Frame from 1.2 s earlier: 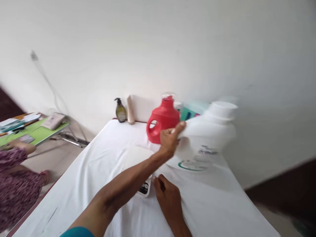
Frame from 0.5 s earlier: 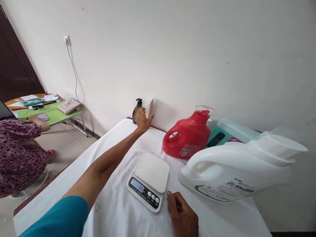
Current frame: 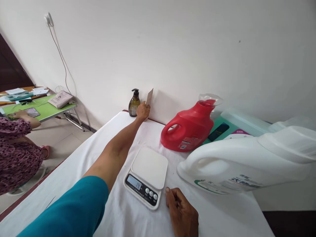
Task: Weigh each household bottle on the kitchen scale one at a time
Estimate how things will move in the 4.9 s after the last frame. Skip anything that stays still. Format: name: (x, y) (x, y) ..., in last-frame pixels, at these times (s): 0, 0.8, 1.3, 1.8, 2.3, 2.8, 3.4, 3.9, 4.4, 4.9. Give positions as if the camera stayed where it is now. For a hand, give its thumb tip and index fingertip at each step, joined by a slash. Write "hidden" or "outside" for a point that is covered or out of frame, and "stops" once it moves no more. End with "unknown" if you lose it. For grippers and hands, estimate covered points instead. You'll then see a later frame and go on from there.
beige squeeze tube: (148, 102) (162, 141) (160, 145) (161, 144) (161, 144) (161, 144) (161, 144) (163, 144) (265, 198) (243, 197)
left hand: (149, 106)/(148, 105) (169, 144)/(163, 146) (168, 151)/(163, 148) (124, 135)/(129, 145) (129, 140)/(129, 149) (130, 141)/(130, 150) (139, 151)/(138, 143) (169, 161)/(163, 152) (270, 232)/(249, 209) (250, 224)/(231, 202)
right hand: (166, 189)/(172, 207) (167, 189)/(172, 206) (168, 189)/(170, 206) (167, 189)/(170, 205) (166, 189)/(169, 205) (166, 189)/(169, 205) (166, 188)/(170, 205) (163, 190)/(166, 204) (170, 193)/(167, 202) (162, 194)/(159, 201)

